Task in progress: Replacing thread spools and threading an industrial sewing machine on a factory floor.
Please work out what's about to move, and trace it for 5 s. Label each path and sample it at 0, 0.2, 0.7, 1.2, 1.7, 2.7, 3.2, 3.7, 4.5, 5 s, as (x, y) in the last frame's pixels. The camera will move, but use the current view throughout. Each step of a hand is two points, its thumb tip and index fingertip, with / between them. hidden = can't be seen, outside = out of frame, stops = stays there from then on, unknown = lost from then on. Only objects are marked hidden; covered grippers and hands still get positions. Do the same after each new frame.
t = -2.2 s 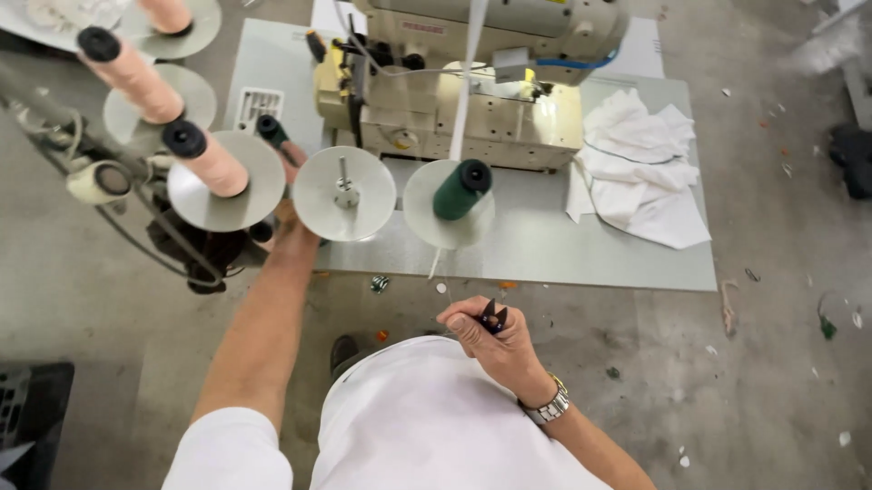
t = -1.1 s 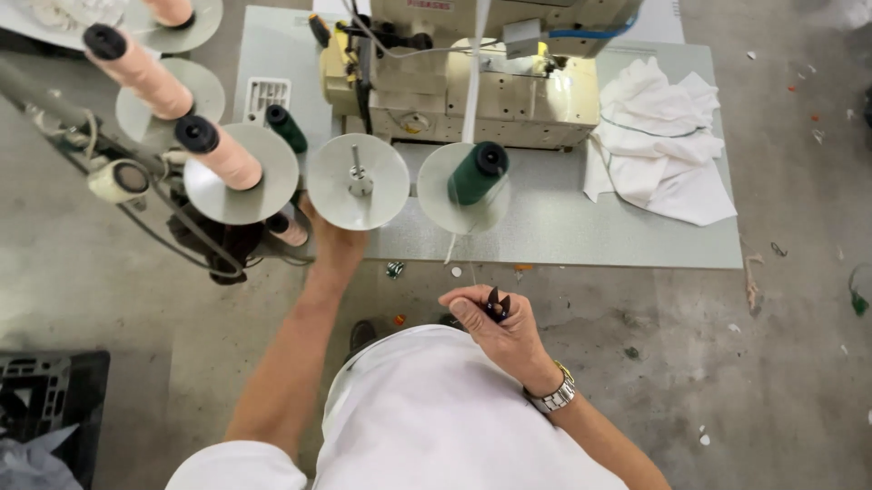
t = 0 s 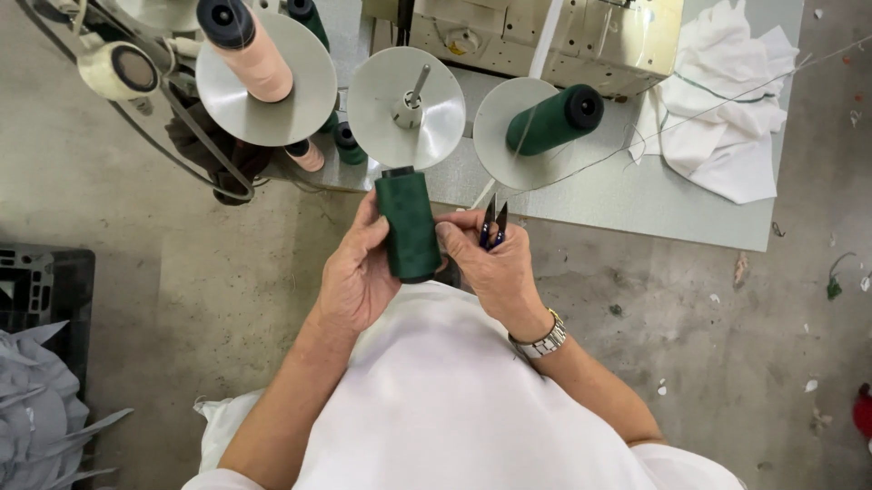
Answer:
black thread snips: (493, 225) (493, 225) (487, 224) (502, 207) (491, 220) (610, 249) (651, 385) (627, 401) (585, 322) (643, 301)
thick green thread cone: (407, 225) (408, 231) (403, 225) (414, 233) (404, 223) (422, 269) (425, 62) (441, 78) stops
left hand: (387, 228)/(395, 181) (412, 245)/(394, 180) (418, 260)/(366, 170) (418, 263)/(396, 182) (383, 251)/(376, 171) (422, 308)/(441, 213) (460, 111)/(432, 18) (447, 148)/(439, 64) (573, 318)/(599, 319) (521, 167)/(540, 195)
right hand: (435, 225)/(435, 219) (439, 222)/(435, 215) (434, 227)/(434, 216) (456, 217)/(465, 232) (442, 232)/(440, 215) (563, 235)/(558, 247) (572, 376)/(564, 383) (558, 375)/(557, 381) (554, 311)/(548, 316) (639, 301)/(629, 299)

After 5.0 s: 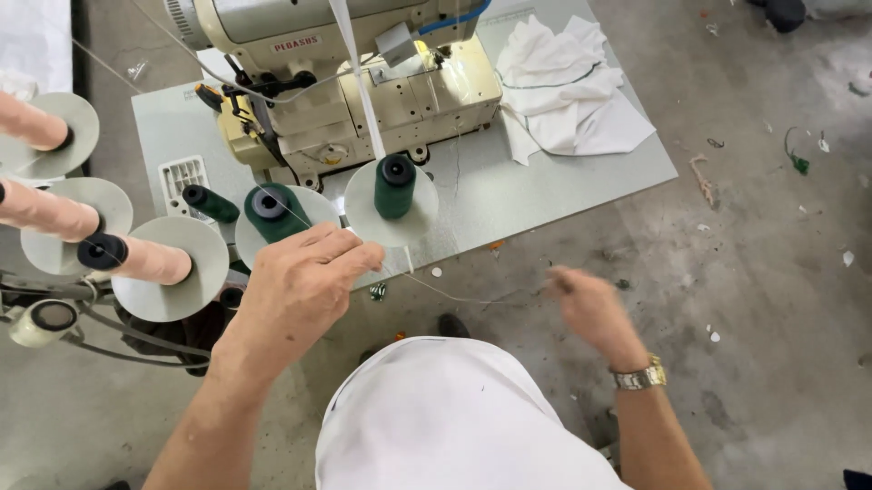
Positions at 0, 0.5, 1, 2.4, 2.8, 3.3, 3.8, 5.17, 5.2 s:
black thread snips: (560, 282) (441, 253) (473, 221) (367, 292) (405, 142) (438, 140) (439, 218) (419, 150) (418, 150)
left hand: (353, 247)/(385, 256) (381, 262)/(384, 253) (332, 261)/(356, 249) (281, 201)/(338, 196) (339, 204)/(333, 156) (313, 185)/(325, 199) (315, 175)/(330, 197) (271, 169)/(328, 180) (271, 169)/(327, 180)
right hand: (555, 283)/(551, 285) (402, 277)/(370, 266) (429, 207)/(416, 209) (342, 235)/(331, 236) (344, 158)/(342, 184) (368, 175)/(340, 165) (349, 193)/(345, 175) (356, 211)/(332, 205) (357, 208)/(336, 208)

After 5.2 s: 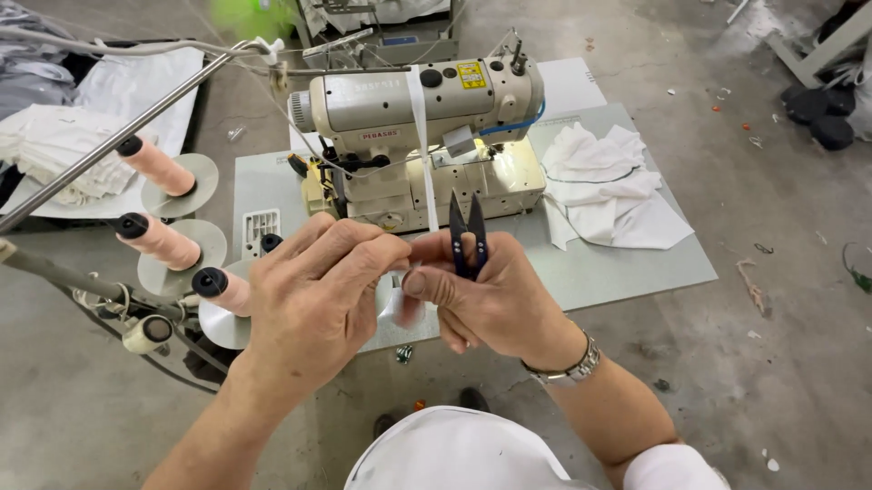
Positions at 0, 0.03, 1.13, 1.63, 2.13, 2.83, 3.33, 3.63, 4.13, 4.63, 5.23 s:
black thread snips: (469, 237) (468, 236) (581, 246) (593, 252) (597, 259) (601, 285) (435, 271) (421, 255) (427, 255) (568, 336) (508, 388)
left hand: (360, 240)/(399, 252) (360, 240)/(398, 253) (393, 264)/(400, 247) (401, 278)/(411, 259) (401, 281)/(427, 248) (383, 266)/(388, 261) (385, 261)/(393, 246) (395, 259)/(403, 255) (394, 255)/(399, 252) (249, 424)/(171, 387) (256, 393)/(226, 386)
right hand: (413, 278)/(392, 270) (414, 275)/(395, 273) (526, 286)/(512, 296) (528, 291)/(525, 299) (527, 295)/(526, 301) (556, 296)/(507, 265) (437, 294)/(423, 288) (433, 279)/(411, 281) (438, 273)/(424, 290) (545, 342)/(521, 346) (501, 396)/(495, 382)

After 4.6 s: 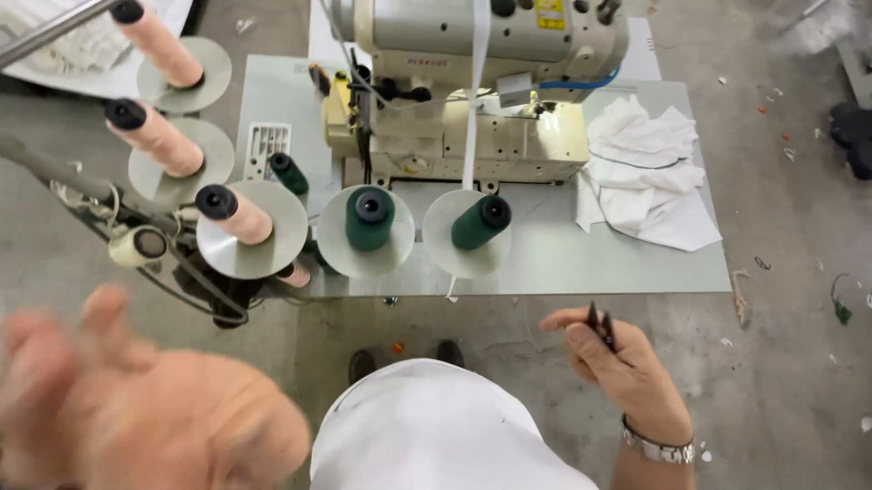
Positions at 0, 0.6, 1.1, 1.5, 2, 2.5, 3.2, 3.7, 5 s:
black thread snips: (601, 328) (508, 358) (372, 328) (259, 267) (200, 269) (159, 281) (206, 315) (440, 371) (416, 359)
peach thread cone: (236, 214) (236, 214) (236, 214) (236, 214) (236, 214) (236, 214) (236, 214) (244, 191) (310, 278)
left hand: (279, 397)/(187, 342) (260, 328)/(228, 316) (199, 241)/(218, 253) (170, 273)/(158, 248) (151, 292)/(170, 286) (136, 304)/(150, 300) (220, 309)/(229, 303) (268, 204)/(238, 185) (329, 282)/(304, 286)
right hand: (576, 330)/(545, 327) (500, 365)/(495, 349) (377, 339)/(357, 318) (266, 280)/(264, 263) (209, 277)/(222, 270) (177, 287)/(194, 290) (158, 331)/(163, 321) (400, 369)/(385, 371) (381, 367)/(375, 373)

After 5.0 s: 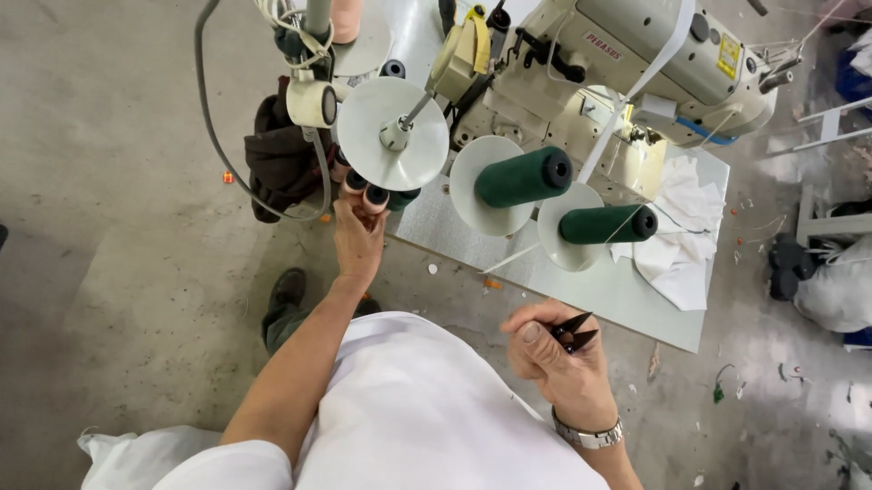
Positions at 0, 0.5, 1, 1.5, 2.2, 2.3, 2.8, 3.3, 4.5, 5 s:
black thread snips: (571, 333) (586, 335) (596, 334) (584, 310) (544, 271) (543, 266) (533, 253) (544, 242) (483, 257) (558, 232)
slim green thread cone: (402, 199) (402, 199) (411, 194) (455, 257) (474, 250) (474, 253) (457, 252) (428, 245) (416, 251) (407, 246)
left hand: (386, 213)/(360, 207) (417, 229)/(412, 209) (412, 216)/(433, 186) (450, 238)/(438, 213) (463, 246)/(458, 201) (465, 240)/(462, 198) (470, 257)/(454, 189) (443, 229)/(443, 187) (444, 278)/(434, 198) (415, 210)/(444, 215)
right hand: (529, 328)/(508, 331) (548, 332)/(523, 334) (560, 332)/(533, 333) (549, 294)/(536, 284) (502, 265)/(501, 246) (499, 257)/(495, 243) (490, 229)/(489, 225) (501, 216)/(495, 224) (465, 231)/(462, 235) (514, 214)/(508, 226)

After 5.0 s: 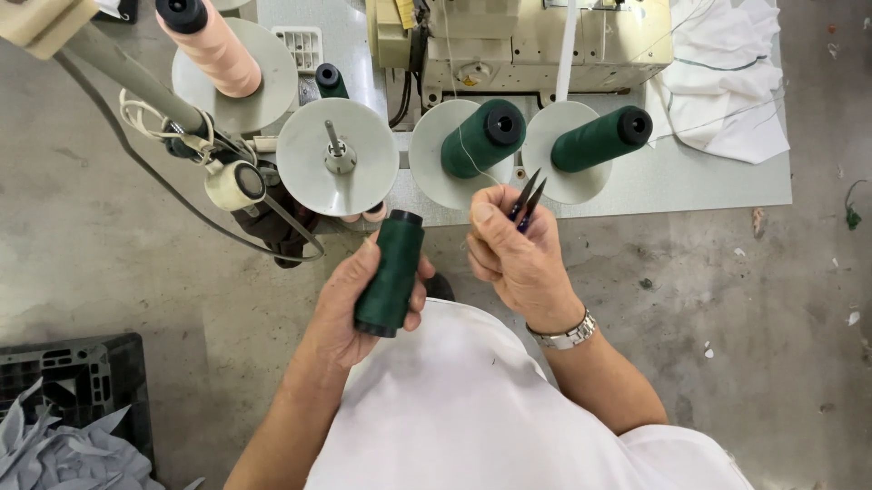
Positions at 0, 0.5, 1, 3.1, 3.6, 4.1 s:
black thread snips: (526, 203) (488, 236) (459, 294) hidden hidden hidden
slim green thread cone: (390, 274) (379, 262) (383, 252) (422, 240) (374, 210) (344, 201)
left hand: (377, 243)/(414, 225) (352, 244)/(391, 217) (362, 227)/(408, 227) (422, 257)/(441, 203) (389, 219)/(371, 180) (344, 199)/(325, 184)
right hand: (473, 205)/(474, 217) (433, 238)/(431, 229) (410, 281)/(396, 276) unknown

